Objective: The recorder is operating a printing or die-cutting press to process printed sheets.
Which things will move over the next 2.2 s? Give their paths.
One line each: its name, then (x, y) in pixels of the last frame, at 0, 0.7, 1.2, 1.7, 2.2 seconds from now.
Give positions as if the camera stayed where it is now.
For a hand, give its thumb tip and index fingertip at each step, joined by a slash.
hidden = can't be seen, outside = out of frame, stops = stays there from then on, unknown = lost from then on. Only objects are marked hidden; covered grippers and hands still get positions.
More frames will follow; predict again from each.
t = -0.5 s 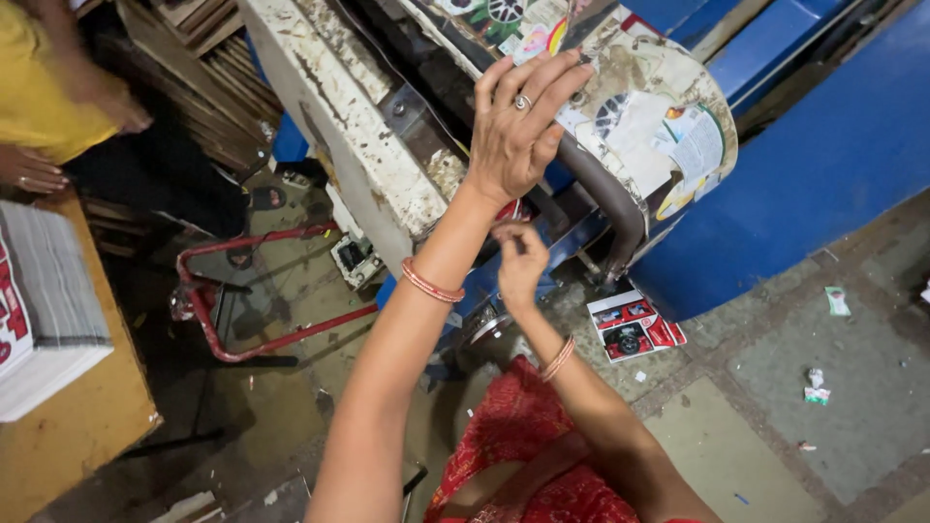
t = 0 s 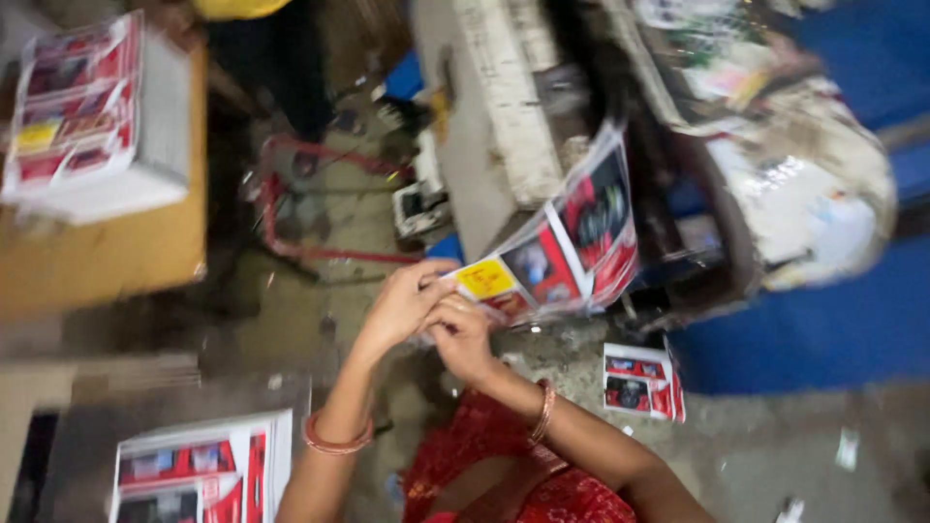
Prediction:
red and white printed car-decal sheet: (549, 254) outside outside outside outside
left hand: (451, 286)/(451, 268) outside outside outside outside
right hand: (429, 323)/(422, 326) (283, 445)/(276, 438) (289, 458)/(222, 418) (286, 453)/(254, 419) (280, 421)/(252, 403)

